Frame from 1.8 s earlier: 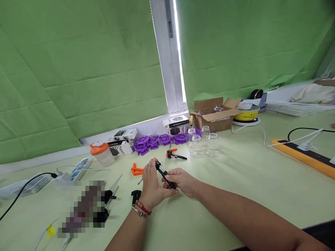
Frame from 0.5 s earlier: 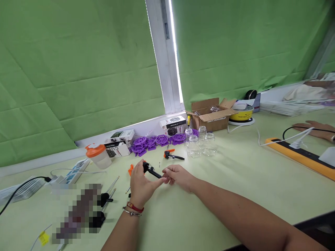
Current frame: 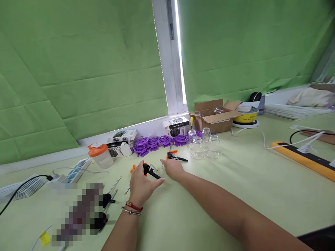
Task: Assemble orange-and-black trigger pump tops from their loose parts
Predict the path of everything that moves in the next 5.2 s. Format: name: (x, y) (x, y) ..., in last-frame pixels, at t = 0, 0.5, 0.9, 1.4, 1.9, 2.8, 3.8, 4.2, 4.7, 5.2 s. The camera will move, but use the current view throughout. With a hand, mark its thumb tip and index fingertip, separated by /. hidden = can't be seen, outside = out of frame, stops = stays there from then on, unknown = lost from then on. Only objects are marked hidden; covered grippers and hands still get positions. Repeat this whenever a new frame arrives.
black pump top with orange trigger: (150, 171) (151, 172) (155, 173) (159, 176) (160, 176) stops
left hand: (161, 178)/(144, 161) (162, 180)/(147, 162) (166, 182)/(151, 163) (169, 186)/(156, 163) (169, 184)/(156, 163) (167, 184)/(156, 163) stops
right hand: (167, 167)/(162, 163) (168, 167)/(167, 170) (163, 175)/(164, 175) (162, 178)/(164, 176) (162, 177)/(165, 174) (162, 176)/(164, 172) (162, 175)/(166, 177) stops

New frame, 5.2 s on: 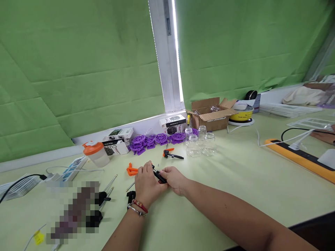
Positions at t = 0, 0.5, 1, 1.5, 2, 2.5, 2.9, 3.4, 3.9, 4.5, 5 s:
left hand: (162, 179)/(153, 162) (163, 179)/(153, 161) (163, 178)/(152, 161) (164, 180)/(152, 161) (163, 180)/(152, 162) (164, 180)/(153, 162) (165, 181)/(153, 162) (163, 180)/(152, 162) (166, 181)/(153, 162) (168, 182)/(153, 165) (159, 178)/(162, 167)
right hand: (157, 170)/(160, 175) (157, 171)/(160, 175) (158, 170)/(160, 176) (158, 172)/(159, 176) (158, 172)/(160, 176) (158, 172)/(160, 175) (158, 172)/(160, 176) (158, 173)/(160, 176) (157, 172)/(159, 177) (157, 172)/(162, 176) (166, 168)/(167, 170)

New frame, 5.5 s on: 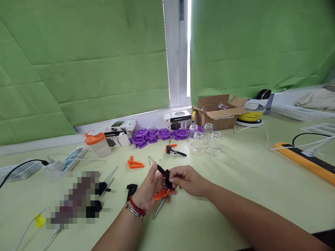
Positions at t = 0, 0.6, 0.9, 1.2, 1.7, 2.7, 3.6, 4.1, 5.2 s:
black pump top with orange trigger: (167, 180) (167, 184) (169, 184) (168, 184) (168, 184) (168, 183) (164, 170) (159, 169) (161, 174)
left hand: (155, 162)/(174, 178) (160, 167)/(171, 182) (161, 167)/(174, 180) (159, 164)/(174, 177) (159, 162)/(175, 177) (161, 165)/(175, 177) (174, 188)/(161, 156) (157, 167)/(155, 157) (158, 168)/(160, 172)

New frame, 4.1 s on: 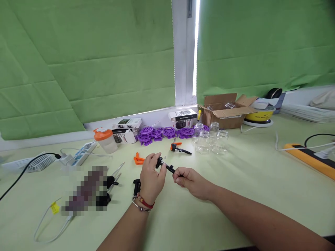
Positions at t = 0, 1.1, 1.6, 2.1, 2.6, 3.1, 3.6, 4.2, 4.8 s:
black pump top with orange trigger: (165, 165) (167, 170) (168, 171) (169, 170) (164, 167) (168, 165) (170, 167) stops
left hand: (163, 163)/(162, 154) (164, 164)/(166, 168) (165, 164)/(166, 169) (165, 164)/(167, 170) (168, 165)/(157, 159) (177, 172)/(163, 158) (183, 180)/(166, 157) (178, 177)/(165, 157) (184, 180)/(168, 157)
right hand: (176, 181)/(177, 183) (180, 181)/(178, 185) (179, 183)/(178, 184) (178, 182)/(178, 182) (177, 180)/(178, 180) (177, 175)/(180, 176) (174, 173)/(177, 175) (174, 174)/(178, 177) (178, 172)/(179, 176)

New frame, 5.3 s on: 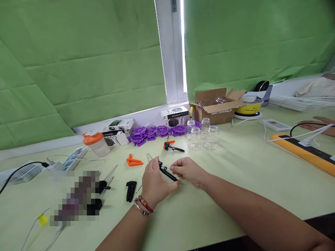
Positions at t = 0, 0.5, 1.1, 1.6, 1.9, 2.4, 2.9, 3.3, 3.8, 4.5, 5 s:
small metal pin: (172, 172) hidden hidden hidden hidden hidden hidden hidden (181, 177) (182, 181) (184, 180)
right hand: (171, 168)/(172, 171) (168, 169)/(173, 173) (167, 167)/(172, 172) (166, 168)/(172, 174) (166, 170)/(169, 174) (166, 169)/(168, 175) (167, 168)/(169, 175) (168, 168)/(170, 173) (174, 163)/(171, 160) (184, 183)/(180, 183) (186, 182)/(182, 183)

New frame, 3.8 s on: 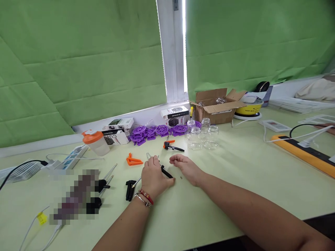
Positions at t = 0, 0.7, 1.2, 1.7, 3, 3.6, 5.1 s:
black pump top with orange trigger: (164, 171) (165, 173) (165, 173) (164, 174) (168, 179) (170, 181) (171, 183)
left hand: (172, 178)/(158, 156) (174, 181)/(159, 157) (175, 183)/(161, 159) (176, 186)/(167, 165) (179, 195)/(174, 172) (181, 201)/(175, 176) (183, 206)/(178, 179)
right hand: (174, 162)/(171, 160) (183, 182)/(179, 183) (186, 182)/(182, 183) (181, 174)/(179, 178) (179, 182)/(173, 182) (180, 186)/(176, 185) (179, 188)/(178, 188)

